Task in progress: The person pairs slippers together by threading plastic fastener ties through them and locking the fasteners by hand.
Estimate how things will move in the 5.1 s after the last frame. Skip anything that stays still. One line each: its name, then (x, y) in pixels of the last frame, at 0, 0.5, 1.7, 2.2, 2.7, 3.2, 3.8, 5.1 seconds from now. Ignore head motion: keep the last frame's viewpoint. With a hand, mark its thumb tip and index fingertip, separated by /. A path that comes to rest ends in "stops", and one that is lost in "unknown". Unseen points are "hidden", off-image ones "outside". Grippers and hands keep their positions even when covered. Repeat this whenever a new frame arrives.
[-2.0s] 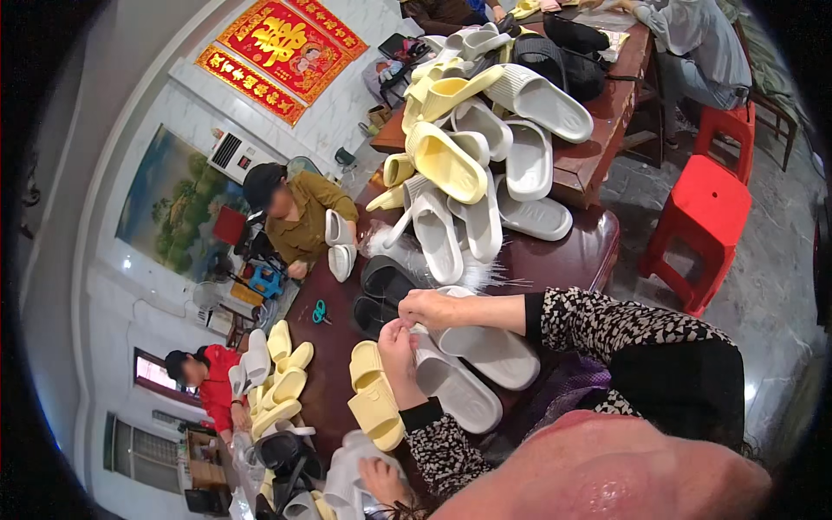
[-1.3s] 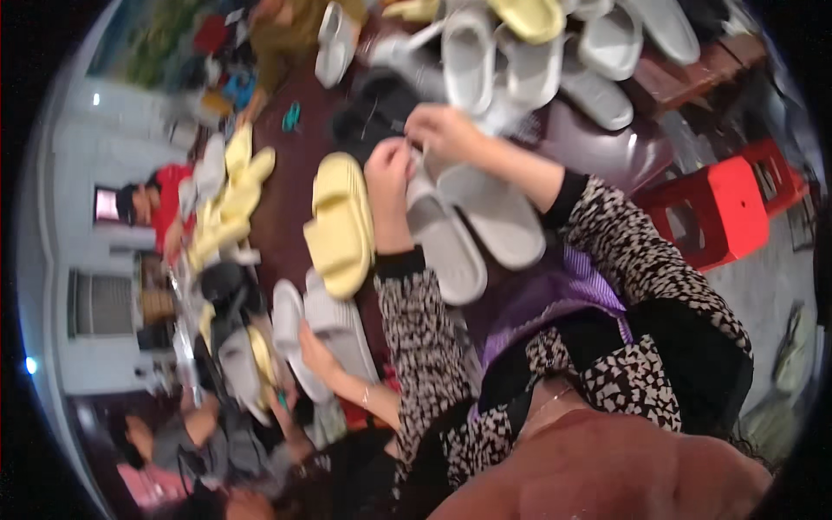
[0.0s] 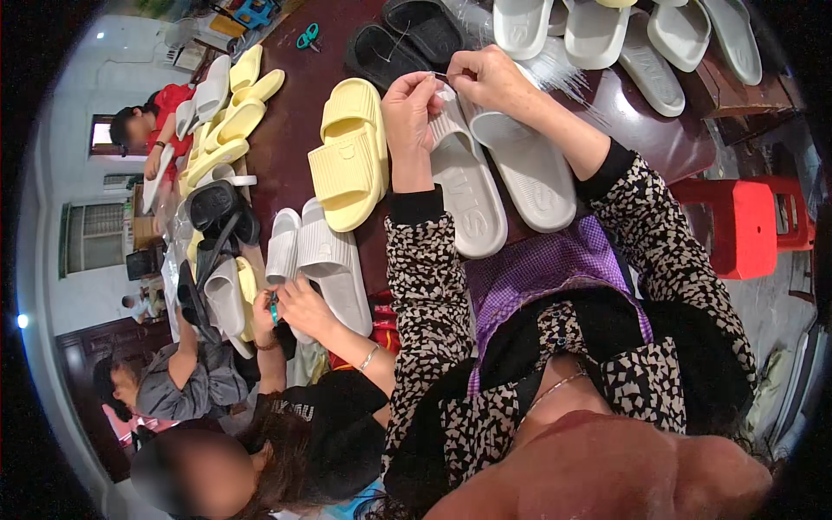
clear plastic fastener tie: (441, 74) (442, 82) (463, 69) (448, 65) (444, 78) (444, 77) (452, 65) (425, 64)
left hand: (432, 77)/(429, 75) (435, 81)/(432, 81) (456, 71)/(454, 70) (437, 68)/(439, 66) (436, 78)/(433, 77) (437, 79)/(437, 79) (444, 67)/(443, 65) unknown
right hand: (457, 78)/(456, 76) (458, 81)/(456, 80) (483, 75)/(485, 77) (458, 69)/(459, 68) (461, 78)/(459, 77) (458, 80)/(457, 78) (465, 65)/(465, 67) (451, 72)/(445, 64)

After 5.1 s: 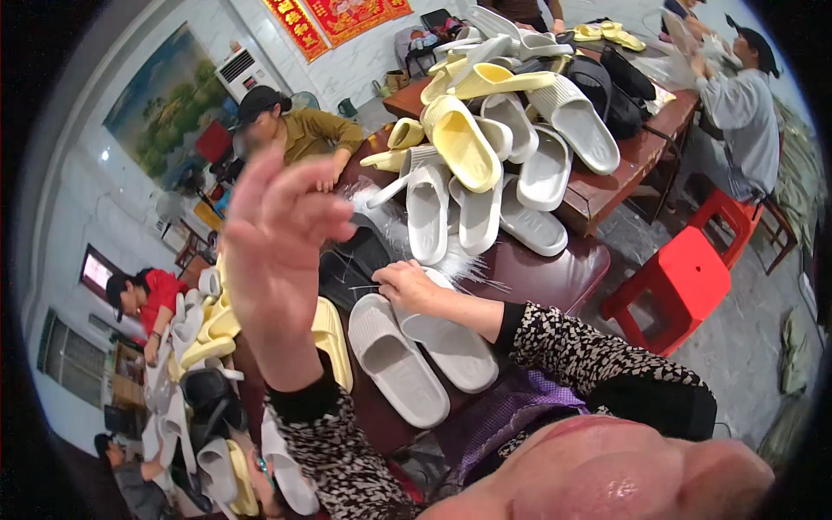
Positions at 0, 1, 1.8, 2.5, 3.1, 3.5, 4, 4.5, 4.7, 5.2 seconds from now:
light gray slipper: (395, 361) (395, 361) (395, 361) (436, 274) (489, 87) (478, 86) (478, 86) (478, 86) hidden hidden
light gray slipper: (449, 339) (449, 339) (449, 339) (461, 207) (482, 51) (536, 70) (536, 70) (536, 70) hidden hidden
yellow slipper: (333, 357) (333, 357) (333, 357) (333, 357) (333, 357) (333, 357) (329, 365) (343, 354) (367, 346) (394, 350)
yellow slipper: (326, 322) (326, 322) (326, 322) (326, 322) (326, 322) (326, 322) (325, 321) (340, 292) (376, 272) (419, 283)
left hand: (210, 233)/(274, 147) (239, 390)/(235, 309) (279, 391)/(279, 384) (309, 377)/(301, 374) (308, 388)/(299, 385) (311, 406)/(302, 405) (326, 397)/(327, 391) (342, 405)/(334, 388) (355, 400)/(349, 382) (377, 397)/(370, 379)
right hand: (382, 291)/(378, 285) (388, 302)/(383, 298) (410, 362)/(398, 355) (443, 248)/(440, 240) (488, 59)/(479, 51) (469, 143)/(463, 136) (446, 259)/(439, 255) (424, 260)/(415, 243) (417, 254)/(410, 249) (430, 259)/(428, 270)

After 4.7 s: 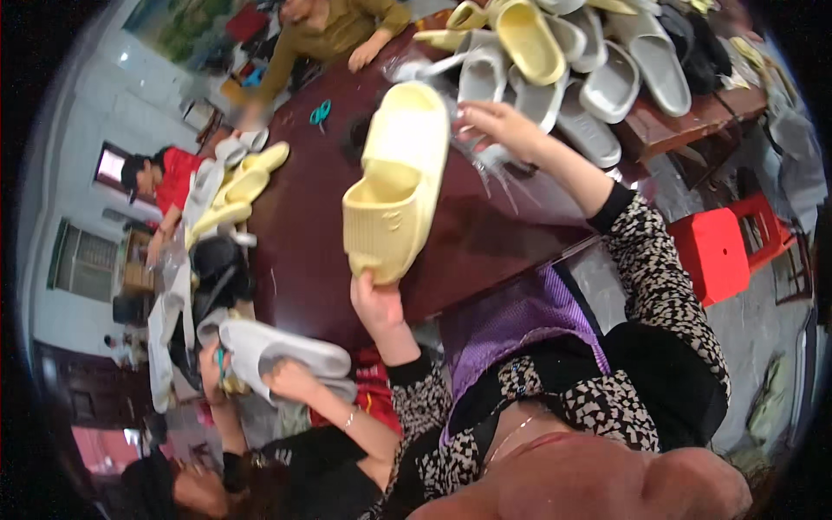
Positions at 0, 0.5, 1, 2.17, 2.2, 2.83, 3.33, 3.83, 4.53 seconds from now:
yellow slipper: (387, 212) (418, 220) (413, 205) (405, 240) stops
yellow slipper: (408, 138) (457, 154) (469, 131) (459, 202) stops
clear plastic fastener tie: hidden hidden hidden hidden hidden hidden hidden (506, 193) (555, 220)
left hand: (365, 271)/(361, 251) (389, 269)/(384, 249) (373, 253)/(365, 237) (355, 171)/(352, 167) (356, 173)/(350, 168) (488, 232)/(483, 217) (510, 248)/(506, 230) (507, 251)/(502, 235) (501, 256)/(494, 244)
right hand: (462, 115)/(453, 113) (474, 126)/(468, 138) (494, 109)/(486, 120) (489, 133)/(485, 132) (502, 139)/(499, 137) (528, 173)/(526, 168) (504, 180)/(491, 176) (511, 183)/(510, 182) (558, 212)/(559, 211)

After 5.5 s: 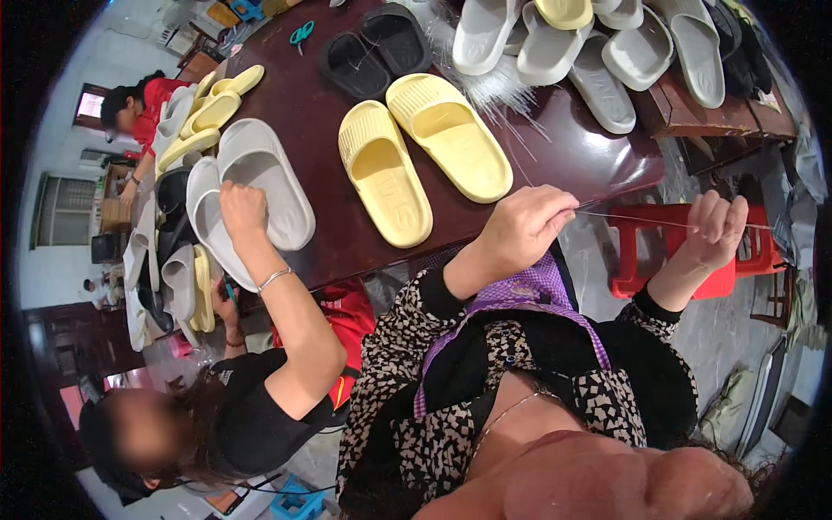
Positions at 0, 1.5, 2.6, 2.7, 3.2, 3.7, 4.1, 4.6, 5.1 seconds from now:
yellow slipper: (383, 174) (383, 174) (383, 174) (383, 174) (383, 174) (383, 174) (398, 173) stops
yellow slipper: (450, 136) (464, 136) stops
clear plastic fastener tie: (650, 221) (455, 186) (444, 178) (434, 176) (460, 189) (441, 171) (439, 164) (453, 186) (449, 154)
left hand: (568, 217)/(573, 201) (436, 193)/(439, 192) (429, 182)/(427, 177) (423, 178)/(420, 172) (443, 201)/(445, 195) (408, 172)/(409, 166) (403, 159)/(405, 152) (412, 154)/(408, 154) (411, 154)/(406, 158)
right hand: (733, 232)/(726, 227) (486, 138)/(473, 112) (485, 125)/(478, 114) (478, 124)/(470, 115) (471, 128)/(466, 118) (464, 135)/(459, 120) (453, 134)/(455, 124) (466, 135)/(463, 125) (524, 145)/(505, 121)

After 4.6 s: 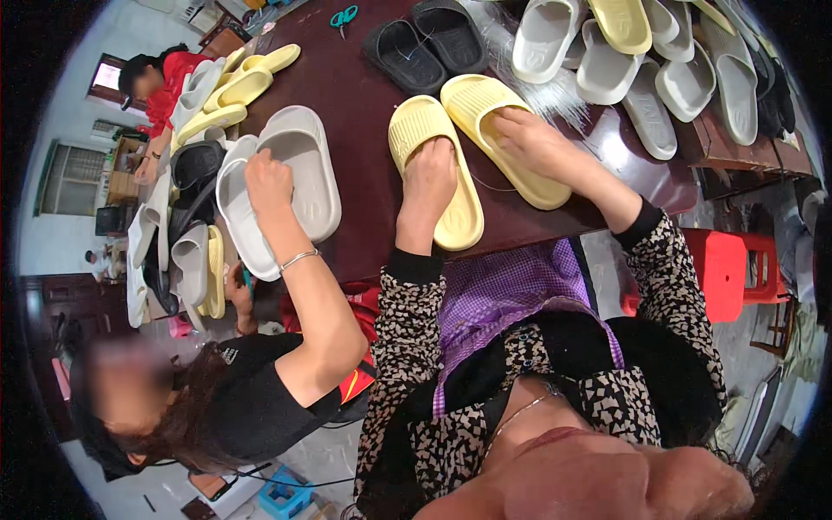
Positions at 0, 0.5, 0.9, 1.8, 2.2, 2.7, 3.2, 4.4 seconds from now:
yellow slipper: (434, 169) (437, 165) (440, 164) (423, 177) (425, 187) (426, 178) (432, 167) (439, 168)
clear plastic fastener tie: (487, 186) (489, 155) (475, 146) (471, 165) hidden hidden hidden hidden
left hand: (451, 151)/(446, 151) (450, 151)/(443, 155) (452, 148)/(446, 154) (485, 168)/(450, 158) (494, 159)/(452, 158) (475, 152)/(440, 147) (472, 144)/(446, 137) (479, 154)/(450, 136)
right hand: (504, 139)/(502, 129) (561, 154)/(548, 130) (512, 140)/(506, 131) (490, 133)/(486, 127) (490, 146)/(490, 138) (508, 141)/(501, 134) (510, 76)/(512, 77) (487, 134)/(491, 132)

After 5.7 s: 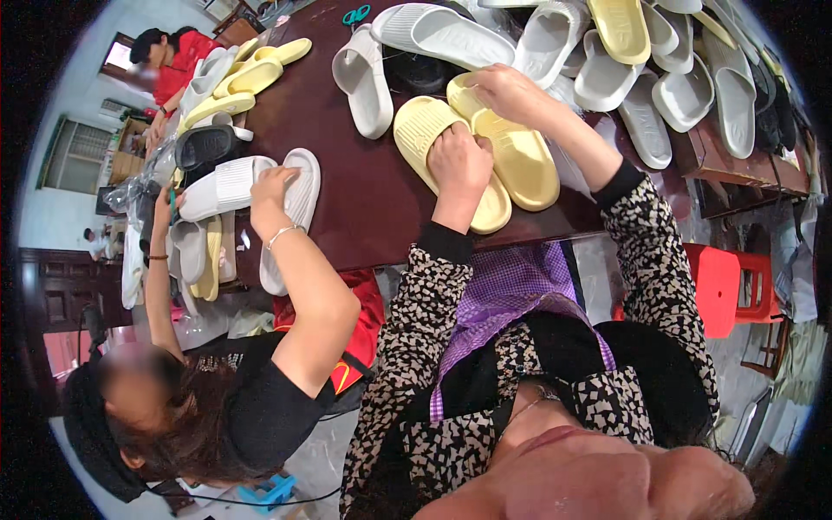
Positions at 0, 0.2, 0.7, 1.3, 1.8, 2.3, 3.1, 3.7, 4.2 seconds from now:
clear plastic fastener tie: hidden hidden hidden hidden hidden (454, 85) (463, 70) (460, 80) (461, 78)
left hand: (478, 138)/(464, 137) (479, 141)/(467, 141) (481, 142)/(470, 141) (484, 140)/(471, 139) (493, 142)/(478, 139) (484, 142)/(475, 135) (456, 75)/(459, 75) stops
right hand: (478, 87)/(469, 81) (473, 91)/(475, 90) (453, 92)/(453, 87) (428, 91)/(428, 89) (418, 103)/(420, 101) (457, 76)/(454, 76) (475, 73)/(471, 74) (468, 83)/(465, 84) (469, 85)/(466, 86)

